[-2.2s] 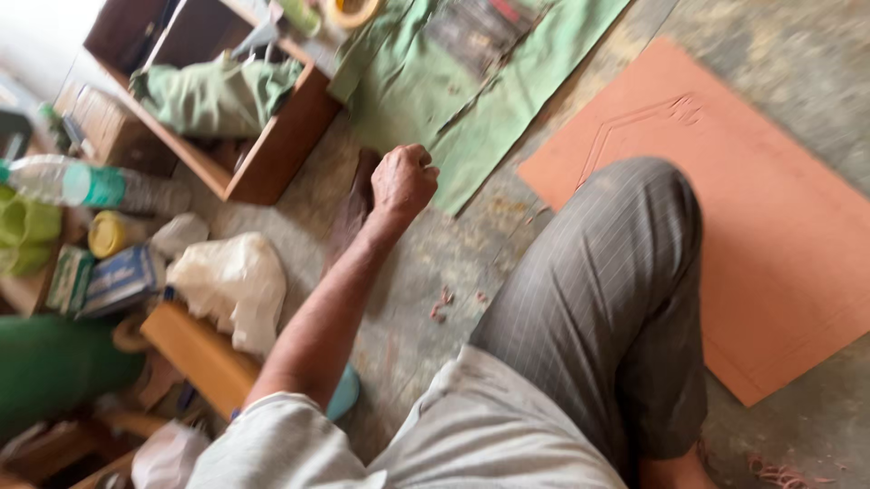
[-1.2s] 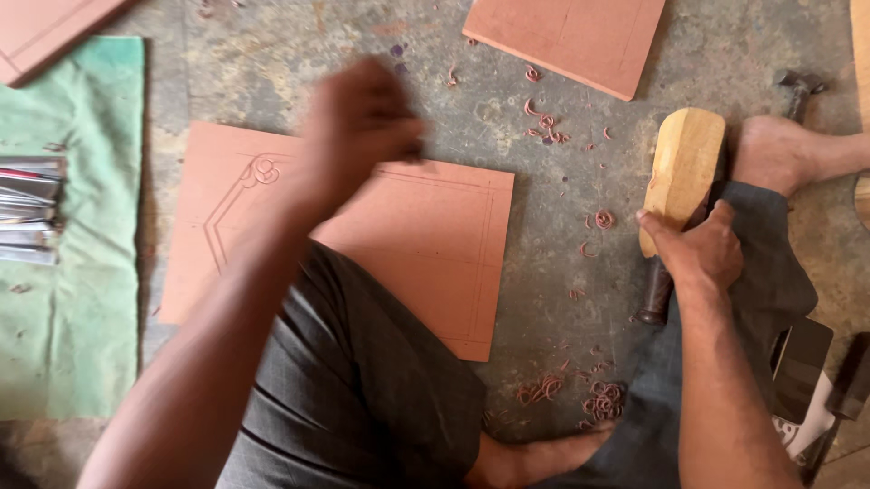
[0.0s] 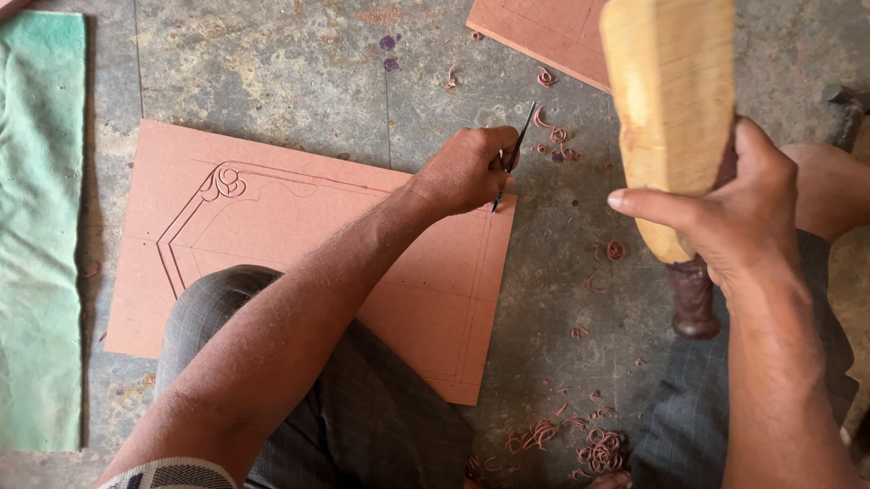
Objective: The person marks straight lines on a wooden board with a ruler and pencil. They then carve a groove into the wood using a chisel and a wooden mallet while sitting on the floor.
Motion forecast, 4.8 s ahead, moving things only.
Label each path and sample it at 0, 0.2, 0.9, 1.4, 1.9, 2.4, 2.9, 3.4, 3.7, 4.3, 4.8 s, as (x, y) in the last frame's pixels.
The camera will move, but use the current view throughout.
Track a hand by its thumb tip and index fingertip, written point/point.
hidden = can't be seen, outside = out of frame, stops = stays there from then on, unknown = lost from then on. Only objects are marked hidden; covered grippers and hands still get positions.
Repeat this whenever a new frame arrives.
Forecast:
wooden mallet with pale head and dark handle: (676, 149) (653, 134) (632, 105) (637, 106) (627, 126) (635, 115) (650, 111) (641, 111) (638, 110) (646, 120) (630, 127)
left hand: (509, 176)/(502, 167) (511, 178)/(499, 167) (510, 180)/(499, 173) (504, 177)/(498, 172) (502, 179)/(496, 176) (497, 178)/(496, 175) (500, 185)/(493, 181) (496, 188)/(493, 183) (497, 186)/(495, 183) (498, 193)/(495, 187) (503, 200)/(498, 191)
right hand: (625, 192)/(676, 125) (609, 189)/(665, 105) (604, 172)/(652, 78) (614, 166)/(661, 71) (619, 179)/(653, 89) (616, 181)/(660, 93) (614, 173)/(668, 87) (613, 171)/(669, 85) (614, 176)/(663, 91) (611, 181)/(665, 94) (611, 187)/(657, 103)

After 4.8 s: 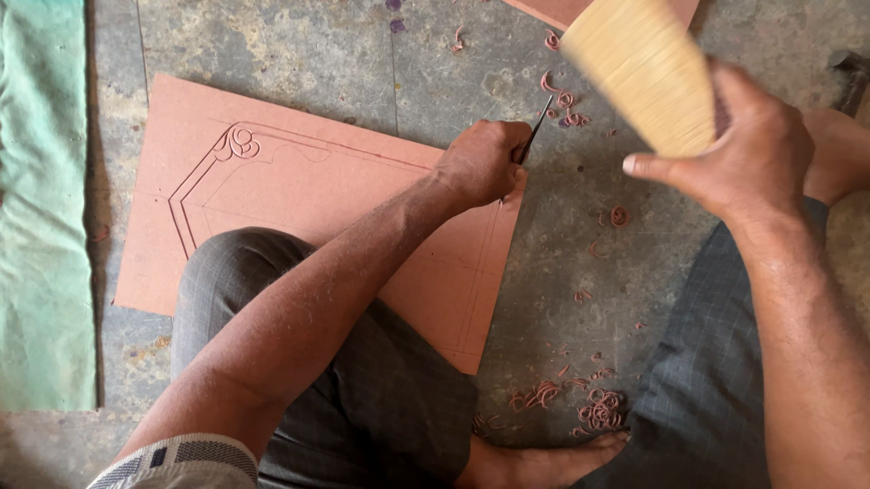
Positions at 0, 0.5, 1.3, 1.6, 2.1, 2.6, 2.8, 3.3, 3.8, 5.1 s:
wooden mallet with pale head and dark handle: (655, 98) (645, 117) (639, 129) (638, 128) (633, 133) (664, 130) (655, 122) (634, 146) (633, 142) (643, 140)
thin metal chisel: (526, 147) (529, 151) (524, 158) (524, 160) (522, 165) (523, 168) (524, 170) (521, 176) (520, 180) (518, 187)
left hand: (513, 175)/(508, 165) (512, 174)/(510, 166) (508, 175)/(507, 172) (508, 178)/(506, 174) (509, 185)/(506, 180) (512, 187)/(506, 180) (510, 188)/(509, 182) (512, 188)/(508, 185) (509, 195)/(506, 190) (506, 209)/(502, 201)
right hand: (629, 162)/(685, 72) (630, 178)/(680, 88) (627, 185)/(669, 98) (623, 186)/(666, 101) (625, 190)/(668, 98) (619, 181)/(676, 105) (624, 184)/(674, 108) (619, 197)/(658, 122) (621, 204)/(660, 123) (612, 197)/(659, 125)

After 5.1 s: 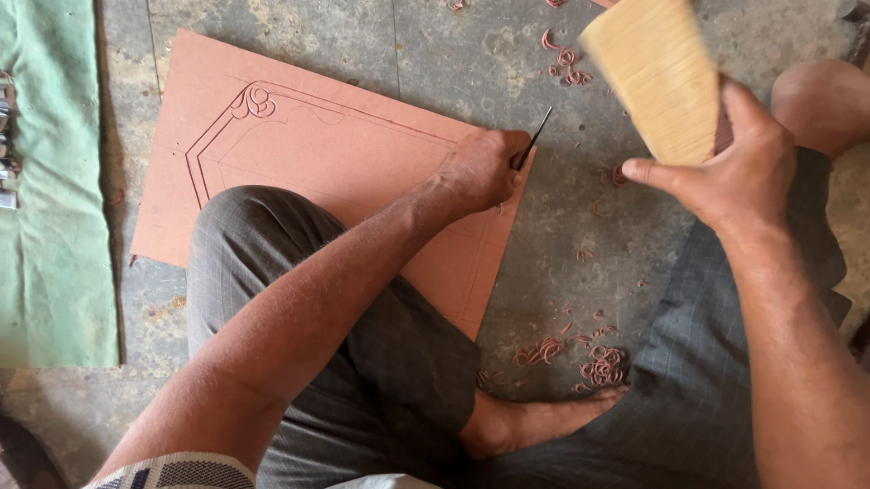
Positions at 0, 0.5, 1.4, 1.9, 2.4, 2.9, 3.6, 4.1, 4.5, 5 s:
wooden mallet with pale head and dark handle: (666, 102) (637, 135) (645, 121) (630, 144) (649, 123) (658, 125) (621, 148) (656, 142) (618, 167) (647, 142)
thin metal chisel: (526, 153) (522, 161) (521, 166) (519, 172) (520, 172) (520, 177) (519, 181) (518, 185) stops
left hand: (513, 177)/(509, 169) (512, 181)/(510, 171) (509, 189)/(505, 179) (505, 190)/(503, 184) (510, 196)/(504, 185) (510, 200)/(505, 189) (504, 204)/(503, 197) (505, 208)/(501, 199) stops
right hand: (627, 166)/(685, 85) (626, 193)/(671, 101) (617, 178)/(671, 104) (614, 191)/(657, 109) (612, 194)/(661, 124) (615, 187)/(664, 115) (607, 206)/(645, 134) (609, 193)/(664, 131) (607, 211)/(646, 137) (604, 201)/(653, 137)

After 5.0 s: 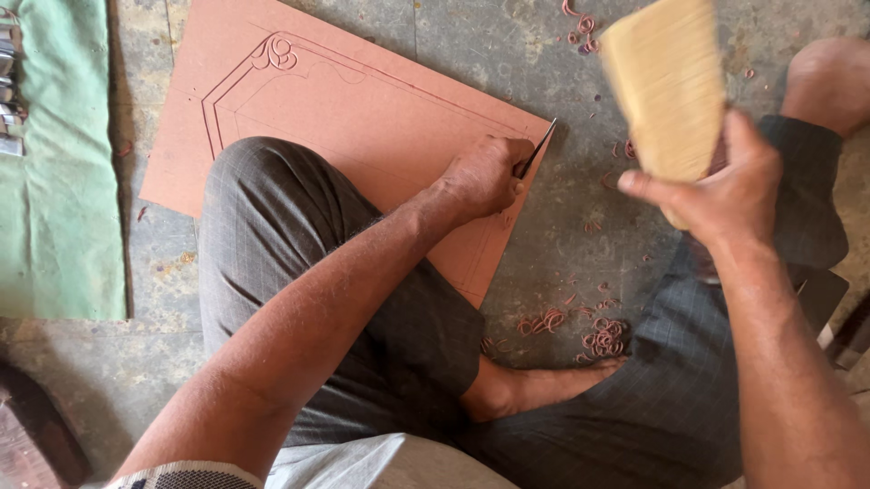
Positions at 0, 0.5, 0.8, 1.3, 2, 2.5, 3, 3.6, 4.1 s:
wooden mallet with pale head and dark handle: (674, 115) (662, 120) (665, 121) (639, 147) (670, 125) (635, 154) (638, 145) (631, 155) (662, 149)
thin metal chisel: (529, 162) (530, 166) (531, 167) (529, 172) (527, 175) (525, 180) (524, 182) (522, 187) (521, 191)
left hand: (515, 187)/(511, 176) (516, 190)/(515, 180) (515, 194)/(514, 182) (516, 196)/(514, 184) (513, 202)/(511, 190) (512, 204)/(511, 192) (511, 206)/(510, 195) (510, 211)/(509, 199) (511, 214)/(510, 201)
right hand: (622, 178)/(681, 110) (625, 182)/(682, 108) (624, 186)/(678, 114) (623, 200)/(676, 117) (621, 187)/(675, 121) (617, 207)/(663, 126) (613, 213)/(660, 137) (613, 217)/(660, 143) (613, 201)/(666, 148)

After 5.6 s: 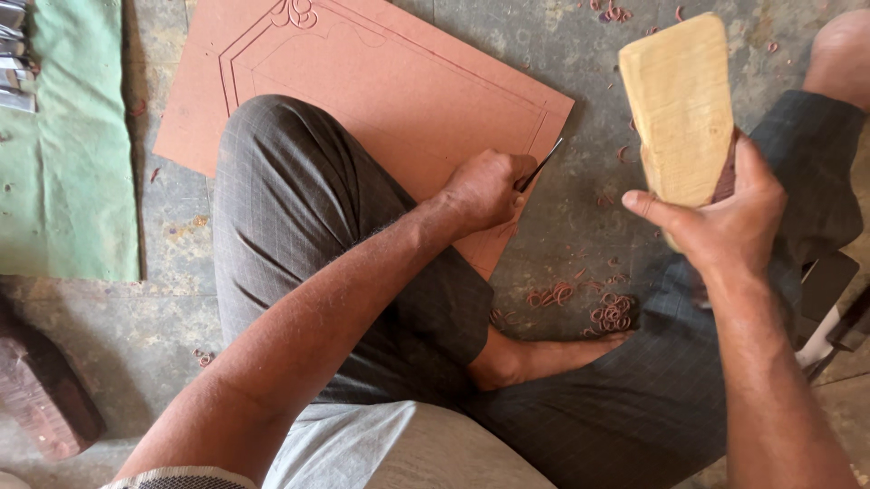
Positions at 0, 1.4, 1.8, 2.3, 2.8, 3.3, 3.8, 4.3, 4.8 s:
wooden mallet with pale head and dark handle: (682, 136) (650, 152) (674, 140) (640, 166) (626, 173) (666, 153) (626, 178) (638, 162) (645, 160)
thin metal chisel: (533, 174) (531, 182) (528, 182) (531, 187) (525, 189) (525, 191) stops
left hand: (518, 199)/(520, 187) (516, 205)/(519, 193) (515, 206)/(520, 193) (517, 208)/(522, 194) (512, 214)/(519, 198) (511, 216)/(513, 203) stops
right hand: (626, 195)/(692, 132) (618, 207)/(674, 140) (620, 199)/(681, 135) (618, 217)/(671, 147) (612, 228)/(661, 155) (614, 205)/(671, 153) (608, 224)/(653, 156) (604, 226)/(655, 156) (607, 216)/(661, 151)

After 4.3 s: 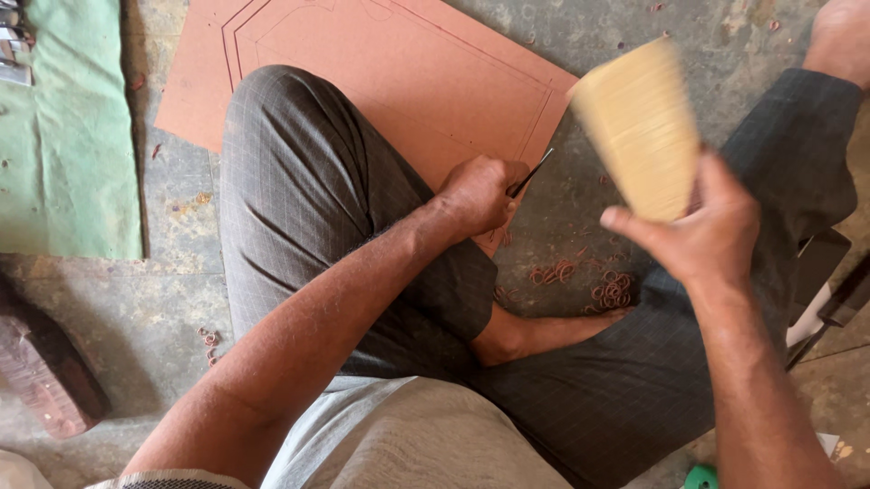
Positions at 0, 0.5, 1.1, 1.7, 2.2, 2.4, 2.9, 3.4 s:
wooden mallet with pale head and dark handle: (646, 147) (653, 144) (653, 151) (648, 154) (615, 183) (632, 161) (636, 162) (617, 184)
right hand: (609, 213)/(663, 140) (611, 203)/(670, 135) (613, 208)/(673, 139) (604, 214)/(661, 148) (594, 228)/(641, 157) (592, 226)/(652, 150) (593, 222)/(653, 153) (594, 238)/(655, 157)

